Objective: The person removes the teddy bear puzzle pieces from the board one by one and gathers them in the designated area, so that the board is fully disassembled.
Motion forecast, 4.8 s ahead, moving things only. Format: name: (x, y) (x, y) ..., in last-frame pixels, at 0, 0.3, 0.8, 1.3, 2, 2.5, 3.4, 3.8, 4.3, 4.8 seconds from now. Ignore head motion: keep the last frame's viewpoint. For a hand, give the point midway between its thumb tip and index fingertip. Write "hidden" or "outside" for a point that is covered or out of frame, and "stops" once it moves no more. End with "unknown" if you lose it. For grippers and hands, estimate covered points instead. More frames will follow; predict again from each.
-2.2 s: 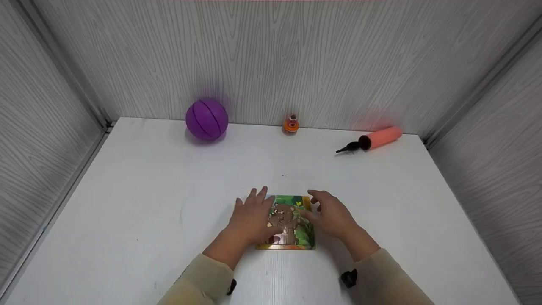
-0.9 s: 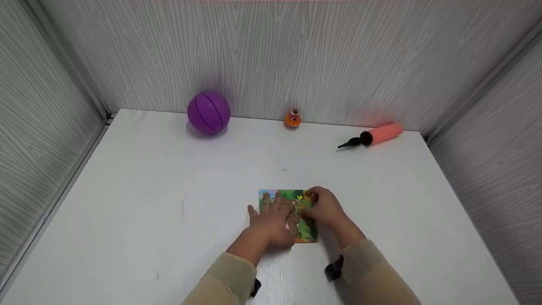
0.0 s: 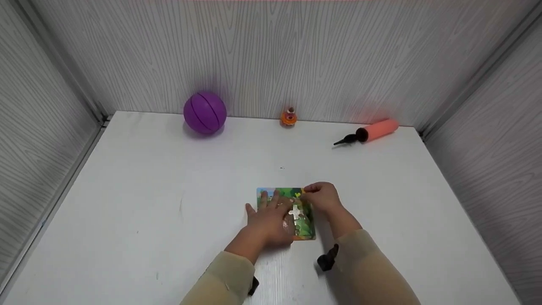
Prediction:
green and orange corner puzzle piece with yellow flower: (301, 195) (300, 195) (300, 197) (302, 197) (318, 193) (331, 194) (338, 194) stops
right hand: (300, 189) (300, 188) (300, 188) (303, 187) (320, 183) (332, 183) (338, 184) stops

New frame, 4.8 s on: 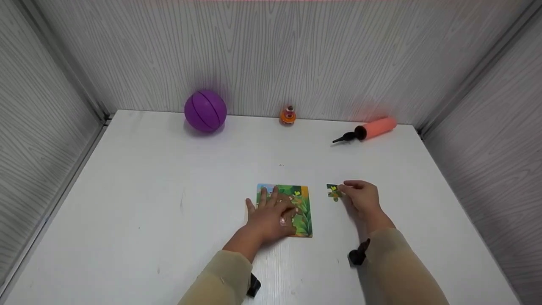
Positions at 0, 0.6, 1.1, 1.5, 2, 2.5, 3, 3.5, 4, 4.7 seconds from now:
right hand: (338, 180) (330, 176) (296, 186) (291, 191) (287, 192) (288, 193) (288, 193) (288, 193) (288, 193) (290, 189)

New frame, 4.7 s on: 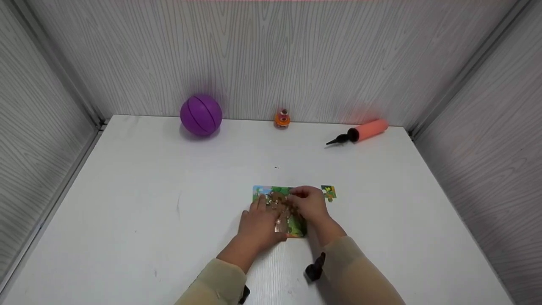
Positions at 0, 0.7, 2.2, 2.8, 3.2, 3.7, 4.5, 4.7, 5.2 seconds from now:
green and brown puzzle piece with bear's head: (282, 193) (290, 189) (348, 182) (354, 188) stops
right hand: (286, 191) (296, 186) (354, 180) (360, 181) stops

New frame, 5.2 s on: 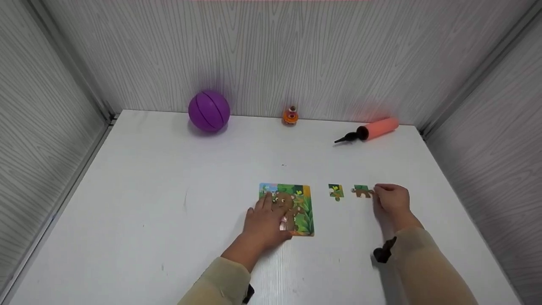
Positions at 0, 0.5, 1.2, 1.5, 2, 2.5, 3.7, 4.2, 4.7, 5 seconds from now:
blue and green corner puzzle piece: (268, 190) (268, 190) (268, 190) (268, 190) (268, 190) (267, 191) (270, 191) (284, 189) (296, 184) (312, 178)
left hand: (287, 214) (286, 211) (292, 227) stops
right hand: (372, 184) (343, 167) (284, 184) (273, 193) (272, 193) (273, 193) (273, 188) (287, 187) (300, 183) (315, 177)

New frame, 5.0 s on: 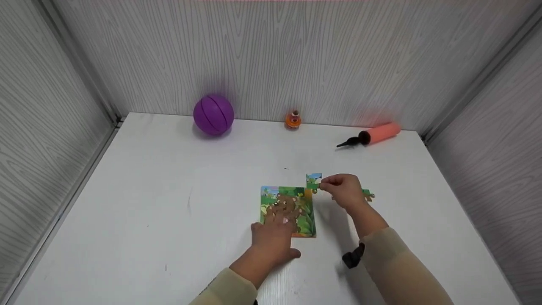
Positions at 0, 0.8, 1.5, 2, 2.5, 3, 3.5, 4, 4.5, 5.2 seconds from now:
blue and green corner puzzle piece: (314, 181) (352, 176) (385, 185) (392, 192) (390, 196) stops
right hand: (317, 180) (354, 175) (389, 181) (396, 189) (394, 193) (394, 194) (395, 194) (367, 181) (315, 191) (301, 204)

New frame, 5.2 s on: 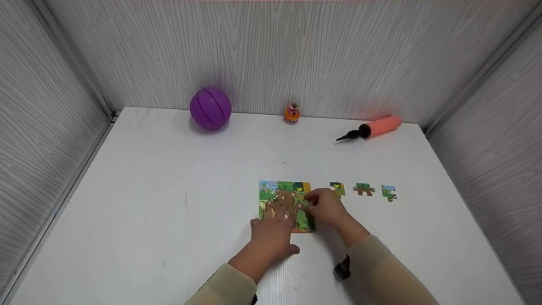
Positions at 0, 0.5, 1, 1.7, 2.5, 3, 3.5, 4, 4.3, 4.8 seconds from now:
brown and green leafy edge puzzle piece: (303, 206) (303, 206) (302, 206) (302, 205) (303, 206) (304, 204) (328, 193) (378, 178) (393, 178) (415, 180)
right hand: (300, 199) (300, 200) (300, 199) (302, 198) (307, 201) (309, 198) (332, 189) (382, 174) (396, 172) (419, 174)

